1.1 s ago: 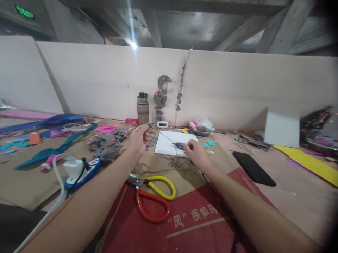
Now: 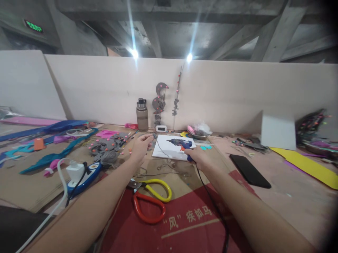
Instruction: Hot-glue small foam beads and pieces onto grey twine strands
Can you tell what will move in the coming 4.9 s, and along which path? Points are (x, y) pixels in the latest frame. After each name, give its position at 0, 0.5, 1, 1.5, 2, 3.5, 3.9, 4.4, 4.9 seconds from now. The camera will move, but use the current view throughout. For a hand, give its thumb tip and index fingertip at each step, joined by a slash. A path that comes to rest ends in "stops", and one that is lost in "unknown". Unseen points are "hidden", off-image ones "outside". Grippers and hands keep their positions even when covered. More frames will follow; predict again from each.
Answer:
blue hot glue gun: (182, 144) (179, 139) (173, 141) (172, 142) (171, 143) (181, 143) stops
grey twine strand with small foam piece: (155, 136) (155, 138) (156, 139) (157, 140) (157, 139) (166, 143) (173, 146) stops
left hand: (155, 137)/(154, 138) (156, 138)/(154, 140) (157, 138)/(155, 141) (158, 140)/(157, 144) (158, 139)/(156, 142) (167, 144)/(166, 143) (172, 149)/(172, 146) stops
right hand: (184, 151)/(185, 152) (176, 148)/(174, 146) (172, 151)/(172, 147) (173, 151)/(172, 146) (173, 152)/(172, 147) (179, 146)/(178, 145) (176, 147)/(175, 151) stops

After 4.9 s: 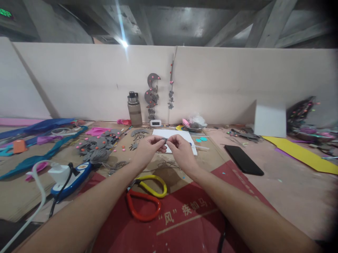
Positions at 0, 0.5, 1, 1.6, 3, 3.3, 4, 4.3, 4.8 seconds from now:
grey twine strand with small foam piece: (166, 141) (167, 141) (165, 141) (166, 143) (167, 145) (165, 148) (163, 145) (164, 143) (155, 134)
left hand: (165, 141)/(166, 141) (166, 141)/(166, 140) (165, 141)/(164, 141) (166, 142)/(165, 143) (166, 146)/(168, 145) (164, 149)/(167, 149) (163, 144)/(163, 147) (164, 144)/(164, 145) (157, 134)/(156, 135)
right hand: (169, 142)/(169, 144) (171, 140)/(171, 145) (170, 141)/(171, 145) (170, 142)/(170, 145) (170, 145)/(170, 148) (168, 147)/(167, 149) (169, 143)/(168, 146) (169, 143)/(168, 145) (180, 135)/(179, 141)

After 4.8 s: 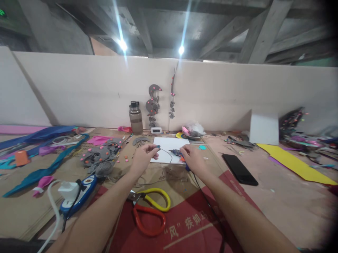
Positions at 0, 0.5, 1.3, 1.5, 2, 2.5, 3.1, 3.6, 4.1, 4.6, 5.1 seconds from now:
blue hot glue gun: (179, 153) (181, 152) (172, 146) (171, 147) (170, 149) (170, 148) (172, 147) (176, 144) (182, 153) (187, 153) (187, 153)
grey twine strand with small foam piece: (158, 148) (157, 146) (152, 143) (153, 143) (154, 144) (153, 144) (153, 144) (152, 143) (160, 149) (166, 153) (168, 155)
left hand: (160, 148)/(159, 148) (158, 147)/(157, 146) (153, 144)/(152, 144) (153, 144)/(153, 144) (155, 145)/(154, 144) (154, 145)/(154, 144) (155, 145)/(154, 145) (154, 144)/(152, 144) (160, 150)/(159, 150) (166, 154)/(164, 155) (168, 156)/(166, 156)
right hand: (182, 149)/(181, 154) (184, 160)/(186, 159) (172, 156)/(171, 153) (171, 158)/(170, 155) (170, 158)/(169, 153) (171, 158)/(170, 153) (171, 157)/(171, 152) (175, 153)/(174, 151) (184, 154)/(188, 155) (168, 158)/(170, 155) (172, 154)/(173, 158)

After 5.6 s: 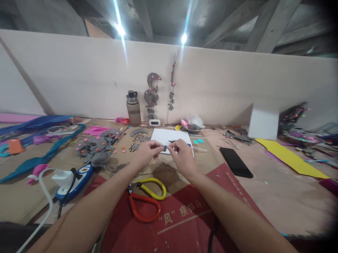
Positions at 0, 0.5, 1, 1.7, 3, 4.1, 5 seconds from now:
grey twine strand with small foam piece: (165, 148) (165, 150) (166, 151) (165, 153) (152, 144) (155, 148) (157, 139)
left hand: (164, 148)/(163, 149) (165, 150)/(164, 151) (165, 150)/(166, 149) (163, 155)/(165, 157) (153, 143)/(152, 144) (156, 146)/(154, 147) (157, 138)/(156, 138)
right hand: (169, 147)/(169, 150) (168, 149)/(167, 151) (171, 151)/(170, 152) (168, 153)/(165, 154) (160, 165)/(157, 167) (160, 167)/(157, 169) (158, 164)/(161, 169)

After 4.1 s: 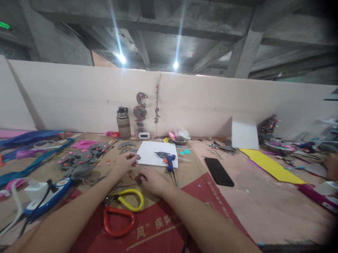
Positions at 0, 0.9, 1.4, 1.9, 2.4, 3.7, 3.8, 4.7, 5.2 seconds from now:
grey twine strand with small foam piece: (138, 158) (139, 149) (138, 147) (142, 154) (147, 161) (146, 164) stops
left hand: (139, 156)/(138, 157) (138, 148)/(139, 149) (137, 146)/(138, 147) (141, 153)/(142, 154) (148, 160)/(146, 161) (146, 164)/(146, 163) (146, 164)/(146, 163) (145, 157)/(145, 160) (146, 160)/(147, 160)
right hand: (142, 178)/(139, 180) (138, 173)/(141, 179) (140, 172)/(143, 177) (152, 156)/(152, 154) (148, 159)/(148, 161) (147, 165)/(148, 166) (147, 165)/(148, 166) (147, 160)/(146, 164) (146, 162)/(146, 163)

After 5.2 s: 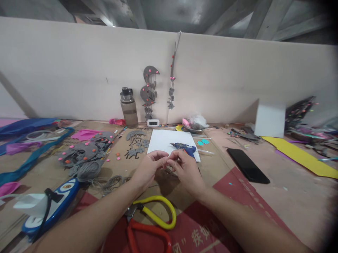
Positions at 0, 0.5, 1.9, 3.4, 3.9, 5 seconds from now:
grey twine strand with small foam piece: (167, 163) (169, 165) (172, 164) (170, 162) (168, 160) (165, 154)
left hand: (169, 158)/(169, 157) (169, 159)/(170, 158) (162, 152)/(160, 162) (167, 166)/(170, 162) (167, 160)/(166, 160) (166, 154)/(163, 153)
right hand: (169, 160)/(169, 162) (170, 158)/(167, 160) (184, 157)/(184, 162) (174, 166)/(173, 165) (172, 161)/(172, 159) (172, 159)/(170, 161)

